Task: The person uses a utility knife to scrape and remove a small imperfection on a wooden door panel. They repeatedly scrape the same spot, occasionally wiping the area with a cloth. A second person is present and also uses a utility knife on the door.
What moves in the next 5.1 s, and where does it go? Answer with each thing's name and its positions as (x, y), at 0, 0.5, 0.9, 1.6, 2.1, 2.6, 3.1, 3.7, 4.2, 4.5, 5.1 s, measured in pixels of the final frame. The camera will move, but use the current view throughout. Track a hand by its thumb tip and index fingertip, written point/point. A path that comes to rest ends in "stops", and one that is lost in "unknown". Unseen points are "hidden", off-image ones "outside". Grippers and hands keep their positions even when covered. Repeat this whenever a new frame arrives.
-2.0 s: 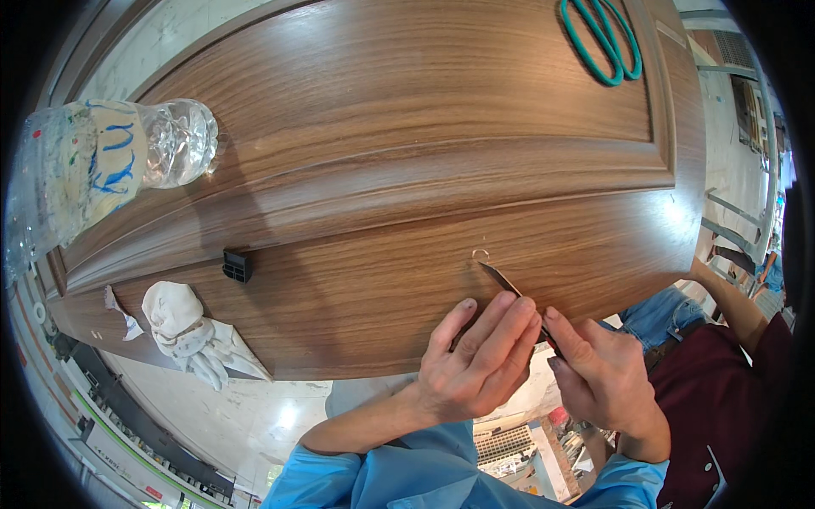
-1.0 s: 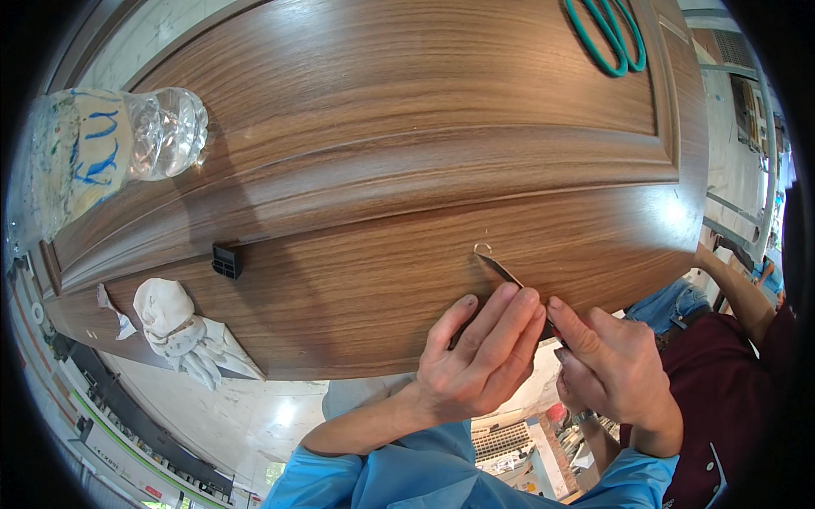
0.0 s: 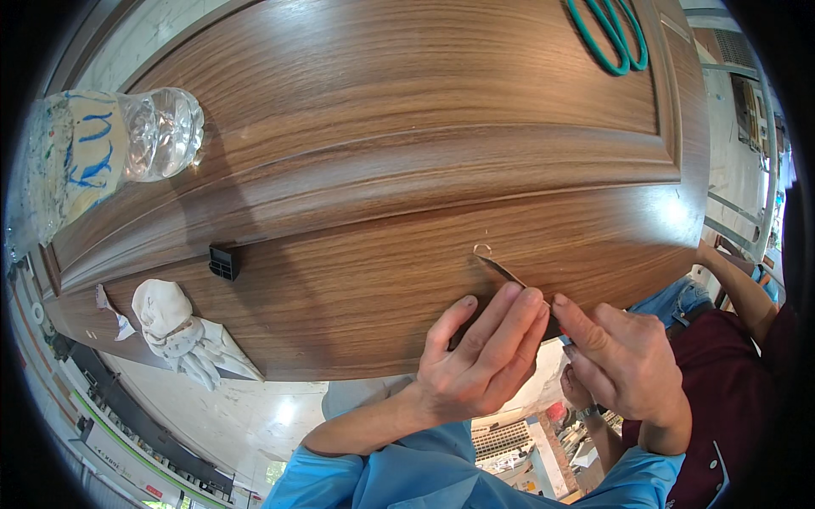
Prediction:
orange utility knife: (554, 318) (554, 304) (557, 304) (563, 304) (611, 312) (628, 324) (602, 351) (593, 355) (604, 337) (621, 333) (581, 387)
stained white cloth: (183, 333) (183, 333) (183, 333) (183, 333) (183, 333) (183, 333) (183, 333) (183, 333) (183, 333) (174, 312) (482, 237)
left hand: (521, 334)/(536, 306) (524, 329)/(538, 304) (527, 330)/(542, 305) (533, 334)/(547, 309) (504, 332)/(495, 295) (445, 337)/(450, 275) (431, 310)/(440, 239) (429, 299)/(415, 222) (419, 351)/(408, 292) (252, 311)/(202, 272) (511, 292)/(530, 231)

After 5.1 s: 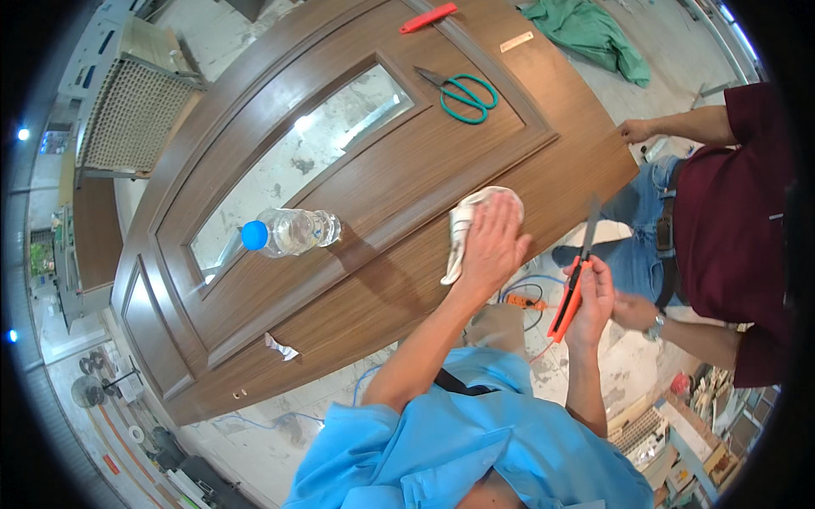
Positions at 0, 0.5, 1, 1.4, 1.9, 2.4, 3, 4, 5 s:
orange utility knife: (576, 277) (513, 361) (346, 318) (275, 323) (294, 326) (314, 322) (326, 301) (443, 314) (461, 312)
stained white cloth: (475, 227) (502, 229) (346, 311) (343, 312) (433, 257) (421, 279) (385, 293) (374, 278) (375, 271)
left hand: (512, 250)/(500, 213) (513, 272)/(527, 240) (334, 339)/(335, 306) (304, 340)/(301, 325) (307, 339)/(305, 330) (319, 328)/(319, 321) (343, 324)/(327, 294) (396, 306)/(410, 290) (424, 285)/(437, 268)
right hand: (585, 268)/(581, 257) (509, 372)/(518, 351) (340, 339)/(356, 312) (321, 330)/(330, 302) (407, 259)/(460, 237) (394, 293)/(432, 255) (374, 314)/(388, 281) (432, 332)/(451, 313) (454, 327)/(473, 301)

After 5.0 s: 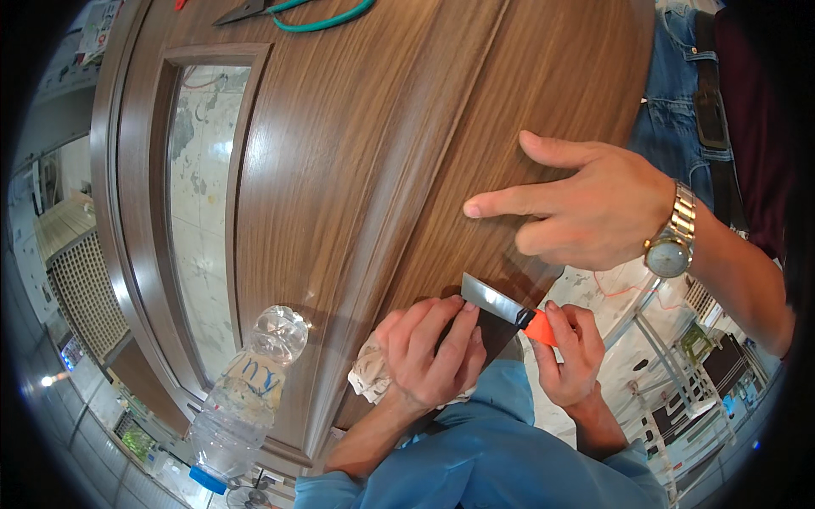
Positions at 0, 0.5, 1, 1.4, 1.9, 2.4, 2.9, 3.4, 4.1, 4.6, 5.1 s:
orange utility knife: (532, 322) (538, 300) (534, 287) (560, 279) (558, 271) (557, 265) (558, 261) (558, 248) (554, 227) (551, 227) (549, 222)
left hand: (467, 330)/(471, 308) (464, 314)/(458, 276) (470, 307)/(451, 269) (496, 306)/(480, 270) (493, 307)/(475, 269) (491, 304)/(472, 266) (491, 303)/(472, 264) (492, 302)/(472, 263) (488, 302)/(471, 265) stops
right hand: (531, 340)/(544, 304) (541, 319)/(554, 280) (538, 317)/(545, 277) (571, 308)/(572, 268) (576, 297)/(568, 256) (575, 290)/(567, 251) (575, 285)/(567, 246) (590, 267)/(570, 230) (594, 236)/(563, 205) (592, 233)/(553, 201) (587, 232)/(549, 196)

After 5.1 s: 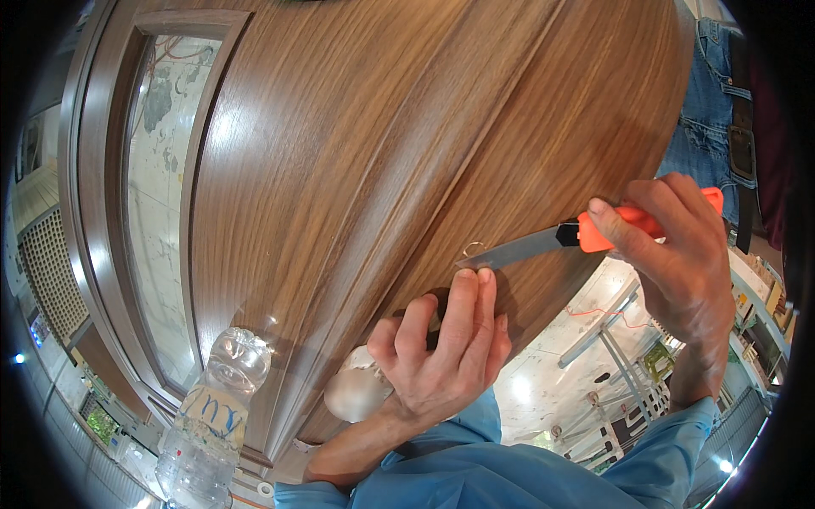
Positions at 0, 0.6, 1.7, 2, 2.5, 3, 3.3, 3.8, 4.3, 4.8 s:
orange utility knife: (583, 233) (579, 226) (554, 314) (579, 262) (586, 246) (589, 242) (590, 242) (591, 247) stops
left hand: (490, 322)/(474, 276) (493, 319)/(474, 273) (466, 313)/(456, 275) (480, 315)/(468, 275) (491, 307)/(476, 262) (494, 310)/(475, 265) (493, 311)/(476, 267) (495, 318)/(478, 274) stops
right hand: (619, 248)/(594, 202) (612, 235)/(591, 197) (565, 330)/(567, 301) (603, 285)/(587, 253) (616, 269)/(592, 231) (622, 261)/(599, 222) (620, 257)/(599, 221) (625, 268)/(602, 226) (622, 257)/(600, 229) (622, 257)/(601, 228)

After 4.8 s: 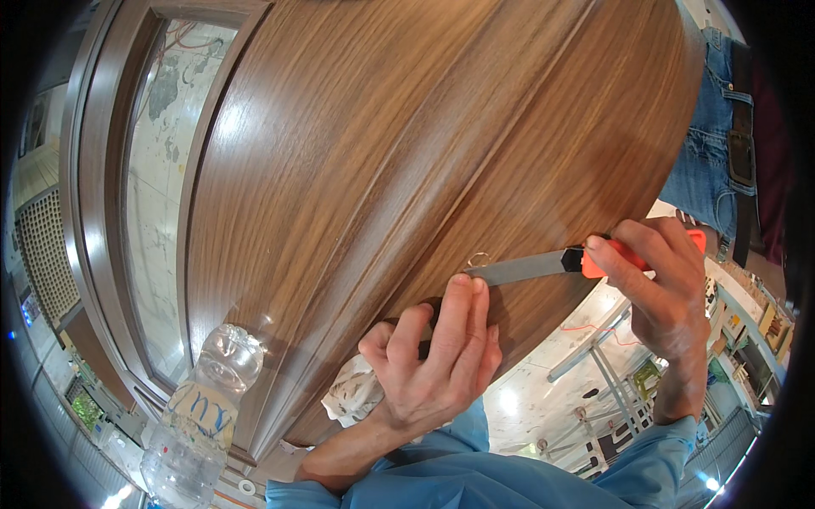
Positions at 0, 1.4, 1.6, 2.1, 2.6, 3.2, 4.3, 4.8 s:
orange utility knife: (583, 261) (656, 286) (680, 288) (641, 260) (614, 223) (603, 217) (608, 214) (608, 212)
left hand: (482, 331)/(465, 286) (492, 326)/(467, 279) (539, 337)/(525, 286) (501, 338)/(481, 304) (524, 307)/(506, 273) (531, 299)/(502, 265) (536, 298)/(510, 263) (535, 300)/(509, 263)
right hand: (615, 271)/(594, 240) (647, 302)/(640, 267) (693, 279)/(661, 276) (633, 258)/(624, 241) (607, 241)/(568, 221) (597, 234)/(547, 220) (599, 235)/(553, 211) (602, 233)/(555, 208)

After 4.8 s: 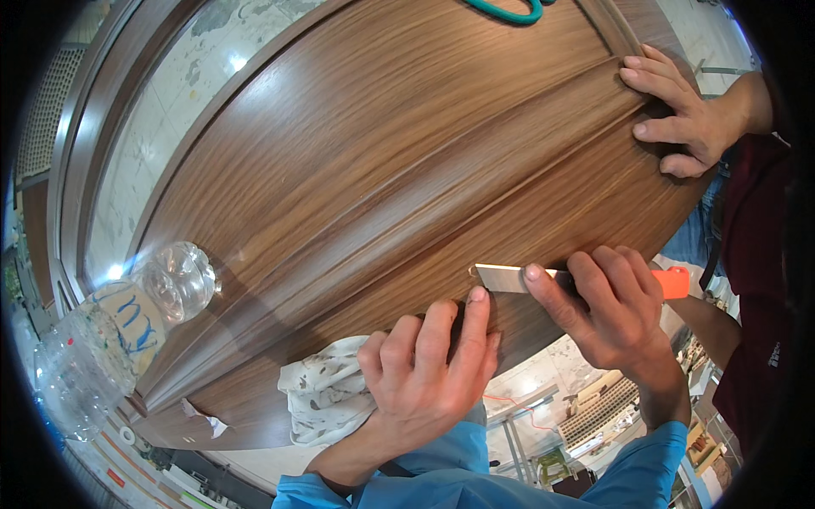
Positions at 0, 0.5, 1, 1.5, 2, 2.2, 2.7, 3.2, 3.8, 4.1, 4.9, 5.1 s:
orange utility knife: (573, 281) (634, 301) (638, 332) (575, 309) (575, 309) (570, 302) (567, 292) (569, 293) (572, 293) (574, 287) stops
stained white cloth: (332, 389) (355, 378) (402, 330) (339, 360) (349, 357) (344, 356) stops
left hand: (483, 340)/(474, 297) (426, 386)/(388, 342) (487, 347)/(497, 282) (405, 360)/(413, 338) (435, 367)/(437, 352) (445, 359)/(447, 341) (431, 361)/(449, 340) (431, 359)/(448, 343) unknown
right hand: (561, 300)/(531, 262) (621, 297)/(621, 267) (631, 332)/(634, 313) (565, 318)/(557, 292) (553, 313)/(549, 289) (557, 308)/(537, 276) (556, 289)/(537, 261) (552, 301)/(532, 264) (554, 299)/(532, 260) (557, 297)/(535, 255) (566, 288)/(538, 253) (564, 293)/(534, 254)

